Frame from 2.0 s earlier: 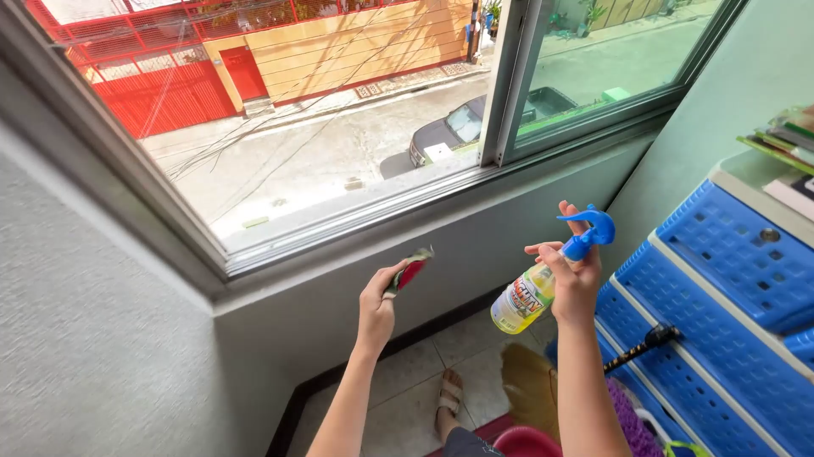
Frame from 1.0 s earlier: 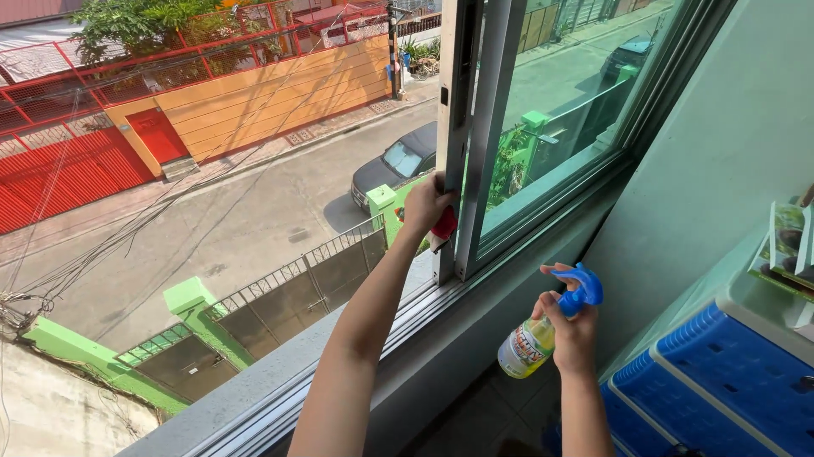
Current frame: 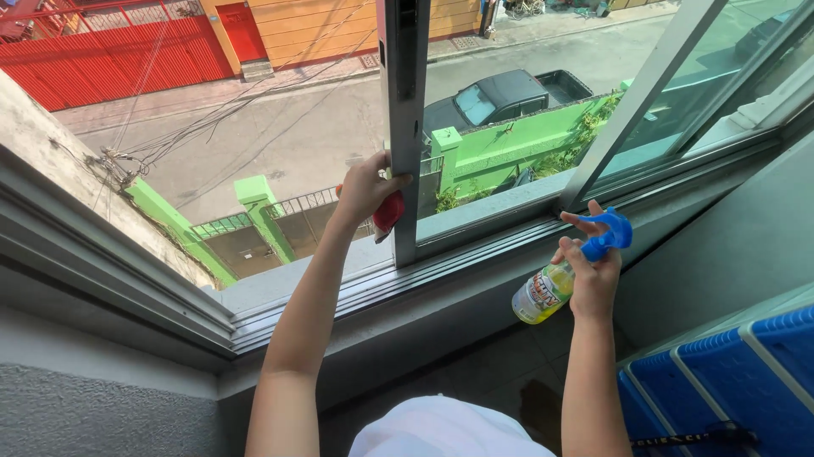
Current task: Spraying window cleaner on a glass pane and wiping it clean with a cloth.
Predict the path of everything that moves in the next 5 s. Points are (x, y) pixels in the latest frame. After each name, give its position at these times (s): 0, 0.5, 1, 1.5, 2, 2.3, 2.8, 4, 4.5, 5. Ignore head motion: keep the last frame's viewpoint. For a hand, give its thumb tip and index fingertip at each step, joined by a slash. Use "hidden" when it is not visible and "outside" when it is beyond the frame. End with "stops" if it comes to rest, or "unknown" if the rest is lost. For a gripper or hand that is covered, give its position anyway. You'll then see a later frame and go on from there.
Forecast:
yellow spray bottle with blue trigger: (560, 277) (473, 290) (445, 288) (453, 295) (369, 253) (318, 137) (381, 92) outside outside (215, 1)
round red and grey cloth: (387, 211) (261, 258) (201, 251) (160, 277) (219, 278) (272, 343) (306, 370) hidden hidden hidden
sliding glass window pane with latch: (515, 114) (426, 139) (434, 125) (391, 124) (368, 112) (405, 39) stops
left hand: (415, 178)/(401, 167) (271, 213)/(236, 188) (263, 213)/(258, 215) (221, 224)/(214, 232) (190, 240)/(191, 238) (252, 309)/(249, 307) (291, 336)/(288, 335) unknown
right hand: (566, 237)/(589, 206) (465, 252)/(476, 216) (425, 260)/(430, 220) (438, 264)/(440, 224) (336, 226)/(335, 171) (269, 54)/(276, 21) outside outside unknown

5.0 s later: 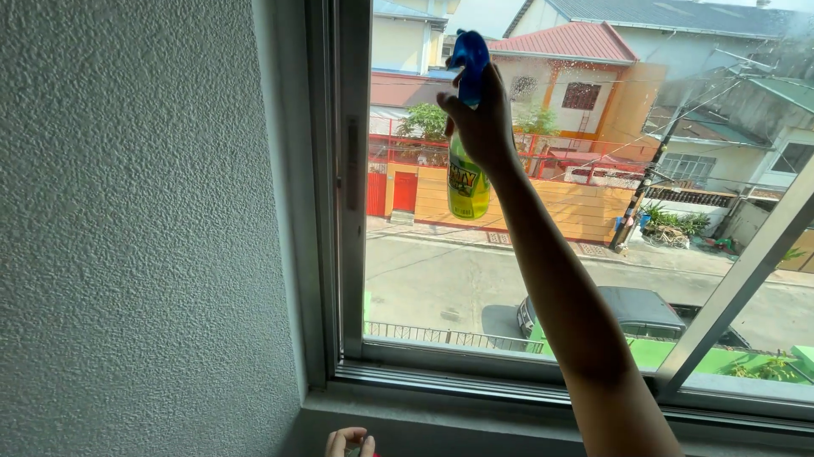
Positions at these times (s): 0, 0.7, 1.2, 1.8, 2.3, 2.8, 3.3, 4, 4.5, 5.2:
yellow spray bottle with blue trigger: (468, 152) (676, 242) (666, 375) (637, 456) (556, 455) (593, 379) (488, 361) (485, 454) (524, 456) (528, 386)
left hand: (371, 436)/(367, 435) (415, 432)/(411, 426) (430, 437)/(428, 431) (440, 445)/(439, 439) (424, 441)/(423, 436) (403, 448)/(401, 443) (405, 444)/(403, 439) (385, 442)/(380, 440) (414, 442)/(413, 440) (396, 449)/(395, 445)
right hand: (441, 94)/(457, 75) (704, 187)/(726, 188) (684, 331)/(707, 321) (654, 406)/(668, 407) (551, 406)/(562, 405) (608, 331)/(619, 331) (477, 328)/(488, 329) (479, 406)/(489, 395) (513, 410)/(525, 392) (538, 345)/(553, 337)

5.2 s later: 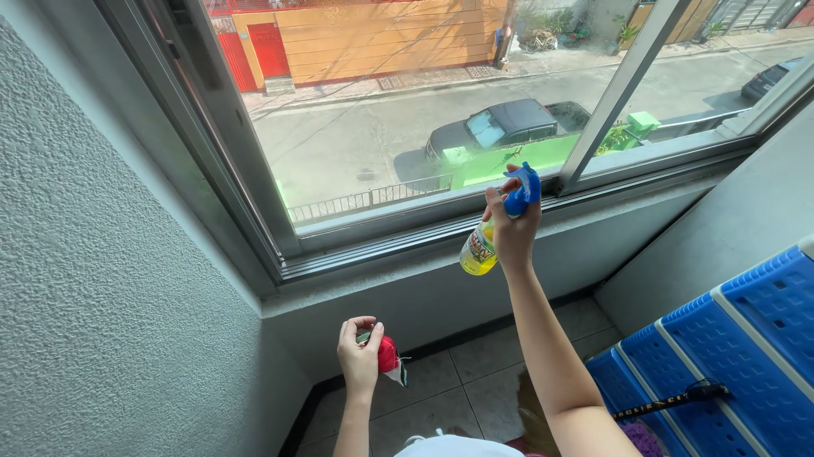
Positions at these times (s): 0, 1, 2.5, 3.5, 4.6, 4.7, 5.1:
yellow spray bottle with blue trigger: (490, 232) (649, 376) outside outside outside outside hidden
round red and grey cloth: (385, 354) (492, 387) outside outside (719, 348) (689, 330) (581, 187)
left hand: (378, 326)/(376, 323) (494, 355)/(493, 352) outside outside (686, 326)/(695, 311) (649, 310)/(651, 293) (485, 192)/(463, 164)
right hand: (493, 191)/(504, 178) (665, 345)/(664, 340) outside outside (806, 362)/(768, 338) (778, 330)/(702, 297) (633, 164)/(598, 151)

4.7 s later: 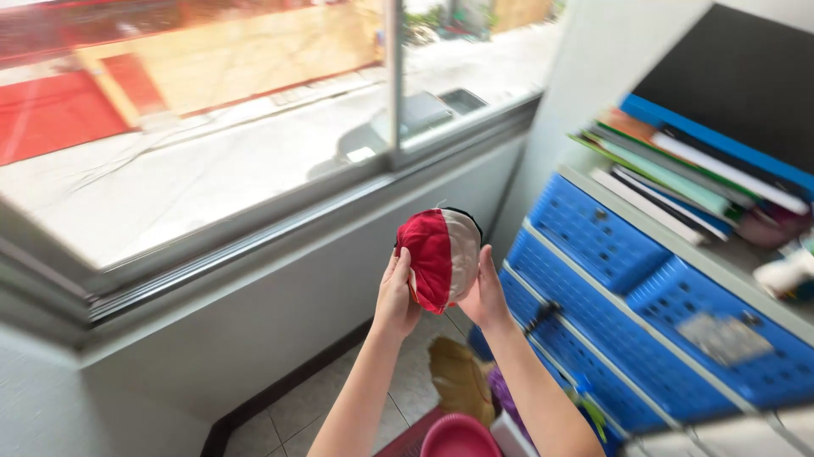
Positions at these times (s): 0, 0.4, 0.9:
round red and grey cloth: (438, 259) (339, 155) outside
left hand: (405, 251)/(411, 236) (214, 175)/(191, 153) outside
right hand: (487, 239)/(443, 228) (368, 125)/(344, 119) (103, 20)/outside

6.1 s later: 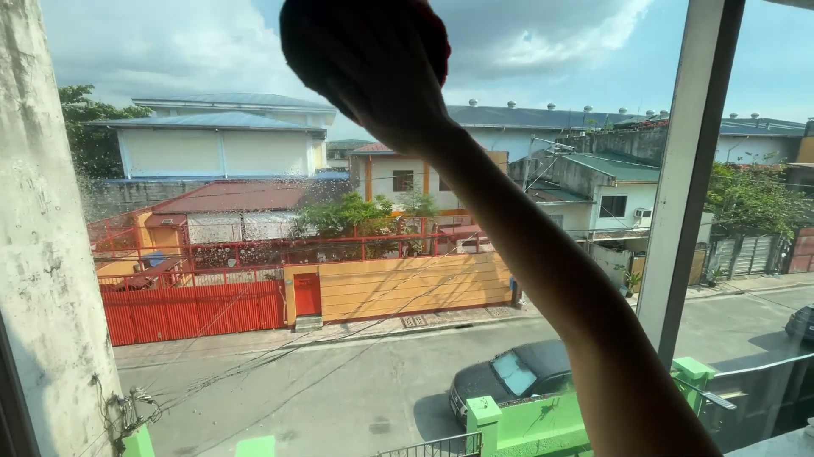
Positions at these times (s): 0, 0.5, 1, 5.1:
round red and grey cloth: (364, 44) (503, 61) (606, 105) hidden
right hand: (339, 71)/(307, 33) (455, 53)/(475, 15) (569, 107)/(601, 63) unknown

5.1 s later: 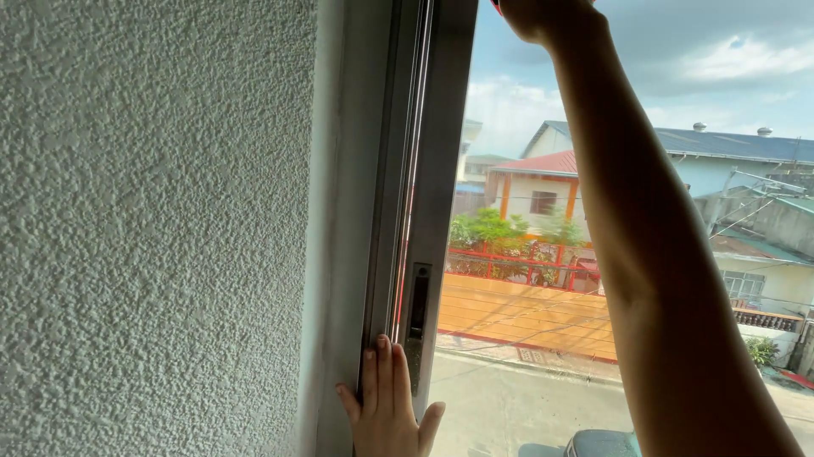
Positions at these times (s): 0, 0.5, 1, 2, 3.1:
round red and grey cloth: hidden hidden outside outside (667, 165)
left hand: (442, 401)/(395, 347) (435, 404)/(380, 351) (386, 359)/(389, 349) (441, 404)/(393, 348) (442, 394)/(389, 339)

